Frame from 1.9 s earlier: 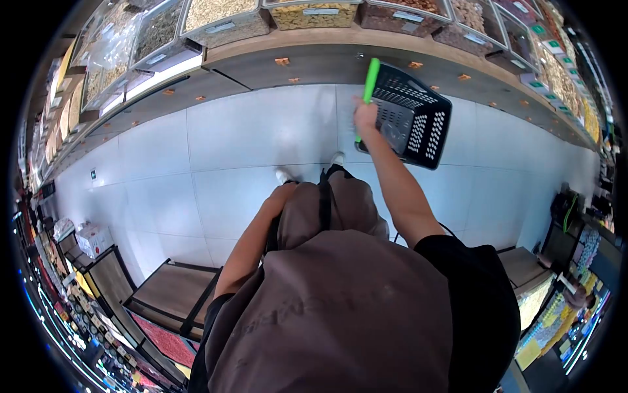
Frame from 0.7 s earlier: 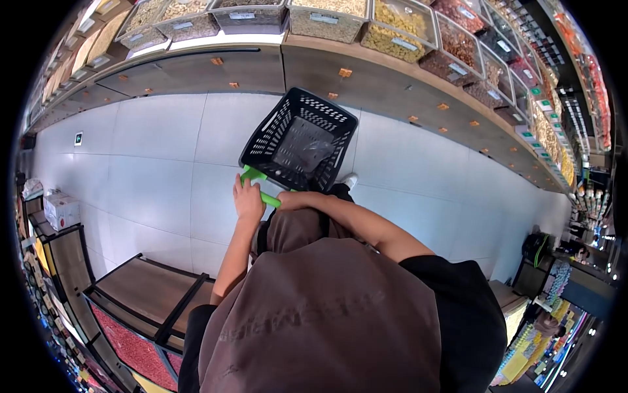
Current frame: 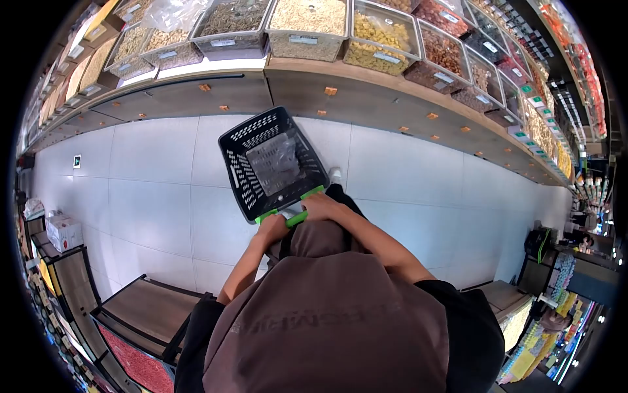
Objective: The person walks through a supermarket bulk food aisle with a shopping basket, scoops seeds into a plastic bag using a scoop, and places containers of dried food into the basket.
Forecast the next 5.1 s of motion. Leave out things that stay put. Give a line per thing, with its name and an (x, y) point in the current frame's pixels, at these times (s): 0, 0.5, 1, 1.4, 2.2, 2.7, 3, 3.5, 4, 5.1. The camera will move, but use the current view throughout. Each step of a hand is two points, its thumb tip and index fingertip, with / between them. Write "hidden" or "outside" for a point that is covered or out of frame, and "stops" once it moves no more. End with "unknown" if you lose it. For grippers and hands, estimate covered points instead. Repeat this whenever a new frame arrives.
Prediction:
black shopping basket with green handle: (273, 165) (257, 166) (246, 161) (220, 154) (169, 149) (158, 147) (158, 139) stops
clear plastic bag: (175, 13) (175, 13) (175, 13) (175, 13) (175, 13) (175, 13) (176, 18) (201, 21) (151, 28) (168, 33)
clear square bin lid: (235, 15) (235, 15) (235, 15) (235, 15) (235, 15) (235, 15) (235, 15) (235, 15) (235, 15) outside
left hand: (288, 226)/(282, 227) (296, 197)/(297, 194) (285, 189)/(283, 187) (245, 167)/(244, 171) (168, 148)/(168, 153) (158, 108)/(153, 115) (155, 74)/(157, 77) (173, 27)/(175, 29) (114, 32)/(118, 27) (193, 30)/(189, 36)
right hand: (305, 219)/(306, 210) (317, 169)/(315, 165) (296, 159)/(296, 157) (255, 141)/(254, 139) (172, 113)/(169, 107) (185, 29)/(188, 25) (189, 34)/(190, 32) (227, 43)/(232, 36) (234, 16)/(248, 11) outside

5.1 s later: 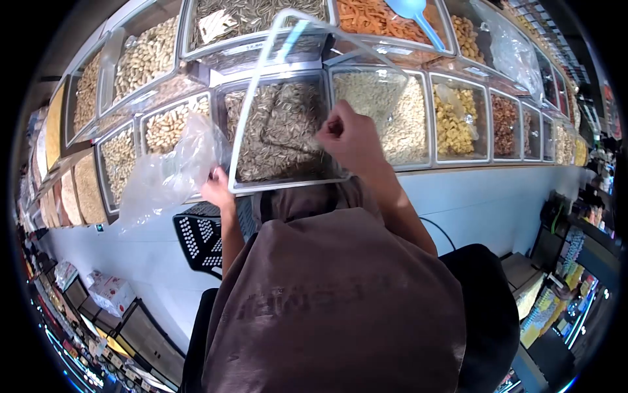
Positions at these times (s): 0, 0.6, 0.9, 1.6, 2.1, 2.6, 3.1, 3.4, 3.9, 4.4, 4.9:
clear plastic bag: (177, 172) (177, 175) (173, 171) (171, 164) (140, 181) (174, 148) (192, 144) (196, 146) (206, 148) (213, 142) (216, 154)
clear square bin lid: (314, 106) (385, 106) (386, 112) (386, 120) stops
light blue plastic scoop: (413, 11) (413, 11) (413, 11) (413, 11) outside (379, 32) (301, 149) (286, 138) (284, 149) (312, 156) (235, 165)
left hand: (218, 168)/(213, 171) (216, 168)/(211, 168) (214, 166)/(210, 168) (209, 168)/(208, 172) (123, 214)/(125, 221) (207, 164)/(204, 160) (224, 143)/(221, 145) (225, 149)/(223, 150) (210, 150)/(206, 149) (234, 139)/(231, 136) (250, 157)/(254, 155)
right hand: (321, 131)/(334, 125) (397, 119)/(405, 114) (398, 121)/(406, 117) (395, 125)/(400, 120) (423, 24)/(434, 22) (409, 77)/(405, 76) (310, 163)/(318, 158) (287, 150)/(298, 153) (302, 165)/(310, 172) (347, 173)/(344, 180) (260, 183)/(258, 179)

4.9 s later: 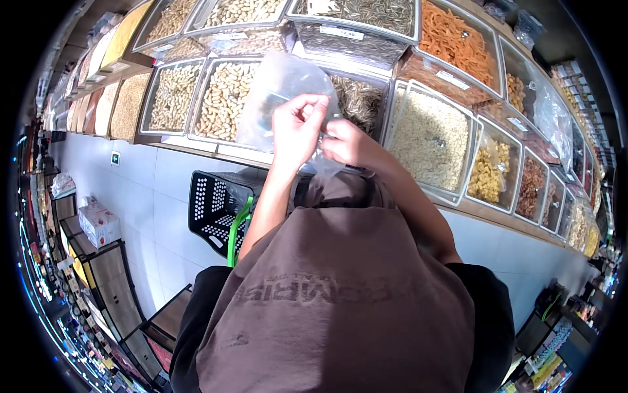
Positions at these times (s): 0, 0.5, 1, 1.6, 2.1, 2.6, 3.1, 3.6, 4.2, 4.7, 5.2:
clear plastic bag: (285, 100) (285, 109) (257, 102) (292, 105) (290, 113) (294, 112) (294, 113) (278, 102) (248, 100) (248, 103) (238, 92)
light blue plastic scoop: (297, 118) (316, 122) (363, 118) (350, 116) (342, 114) (362, 108) (372, 106) (323, 121) (265, 123) (260, 137) (247, 93)
left hand: (326, 100)/(328, 102) (247, 92)/(250, 89) (199, 89)/(203, 84) (286, 104)/(276, 98) (267, 100)/(265, 104) (267, 89)/(265, 90) (290, 99)/(285, 101) (282, 88)/(287, 94) (211, 97)/(221, 95) (202, 100)/(210, 102) (204, 94)/(206, 96)
right hand: (316, 138)/(314, 136) (347, 139)/(349, 136) (391, 137)/(384, 143) (333, 132)/(342, 140) (350, 133)/(360, 143) (379, 127)/(394, 145) (394, 124)/(410, 143) (346, 129)/(367, 147) (281, 139)/(298, 138) (285, 156)/(290, 153) (272, 113)/(276, 112)

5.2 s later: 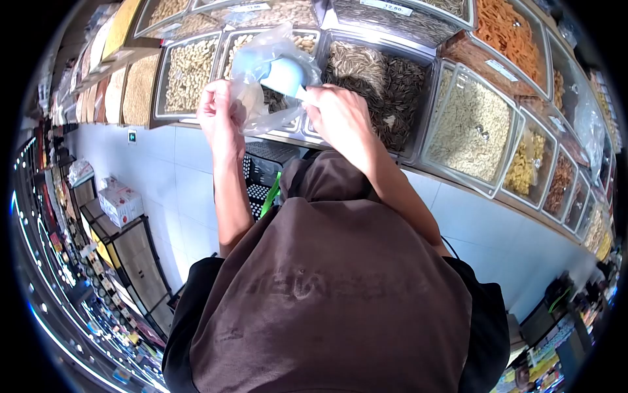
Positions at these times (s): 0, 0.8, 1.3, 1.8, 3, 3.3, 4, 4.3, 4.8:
clear plastic bag: (270, 79) (243, 64) (254, 71) (259, 81) (261, 75) (247, 78) (246, 78) (258, 72) (257, 78)
light blue plastic scoop: (278, 75) (296, 75) (379, 111) (375, 105) (381, 87) (316, 81) (308, 83) (391, 112) (377, 100)
left hand: (226, 84)/(229, 86) (218, 37)/(227, 39) (207, 57)/(215, 57) (243, 78)/(242, 67) (221, 57)/(238, 55) (214, 60)/(235, 53) (189, 70)/(210, 57) (190, 60)/(210, 49) (196, 74)/(210, 69)
right hand: (312, 102)/(316, 100) (330, 101)/(331, 116) (387, 122)/(393, 135) (373, 107)/(383, 118) (408, 109)/(409, 126) (347, 91)/(368, 116) (337, 104)/(359, 120) (404, 130)/(417, 144) (386, 116)/(386, 132)

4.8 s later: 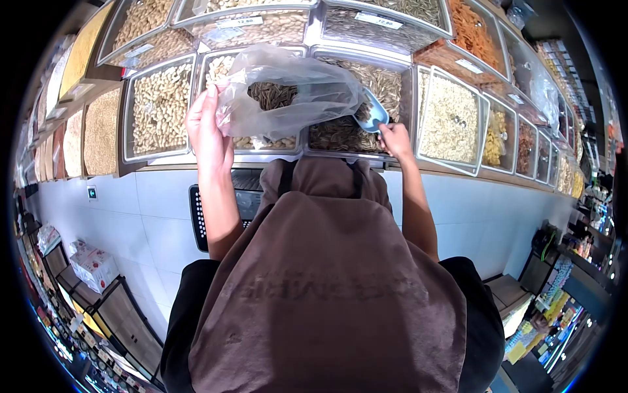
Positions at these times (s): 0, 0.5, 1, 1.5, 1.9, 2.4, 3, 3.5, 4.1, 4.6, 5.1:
clear plastic bag: (283, 93) (276, 87) (280, 87) (282, 87) (281, 89) (225, 95) (204, 110) (183, 117) (216, 94) (220, 101) (220, 101)
light blue plastic scoop: (369, 110) (394, 97) (330, 96) (322, 80) (300, 86) (369, 72) (337, 79) (269, 78) (268, 83) stops
left hand: (208, 90)/(222, 85) (198, 80)/(213, 73) (225, 73)/(241, 65) (214, 76)/(225, 68) (212, 64)/(224, 59) (147, 104)/(155, 94) (131, 147)/(135, 137) (109, 138)/(116, 126) (272, 81)/(270, 73) (418, 145)/(419, 135) (423, 123)/(418, 126)
right hand: (380, 124)/(382, 139) (414, 115)/(415, 130) (367, 108)/(386, 121) (349, 106)/(364, 102) (341, 115)/(351, 104) (384, 103)/(383, 109) (359, 123)/(356, 106) (283, 127)/(286, 105) (421, 147)/(425, 142) (475, 155)/(484, 164) (478, 152)/(473, 168)

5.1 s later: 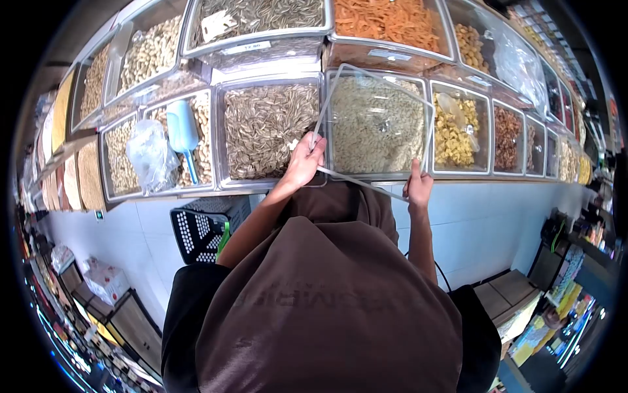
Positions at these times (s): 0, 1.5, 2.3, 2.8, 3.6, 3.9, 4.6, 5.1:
clear plastic bag: (151, 156) (151, 156) (151, 156) (151, 156) (151, 156) (151, 156) (132, 239) (277, 294)
clear square bin lid: (375, 130) (268, 128) stops
left hand: (324, 141)/(322, 145) (247, 154)/(240, 128) (338, 190)/(340, 155) (338, 184)/(338, 152) (184, 164)/(145, 156) (138, 178)/(139, 175) (86, 267)/(94, 257) (255, 343)/(261, 340)
right hand: (416, 159)/(410, 180) (305, 138)/(309, 159) (358, 102)/(370, 94) (360, 83)/(378, 73) (319, 157)/(333, 135) (289, 182)/(301, 164) (208, 226)/(208, 194) (274, 307)/(260, 292)

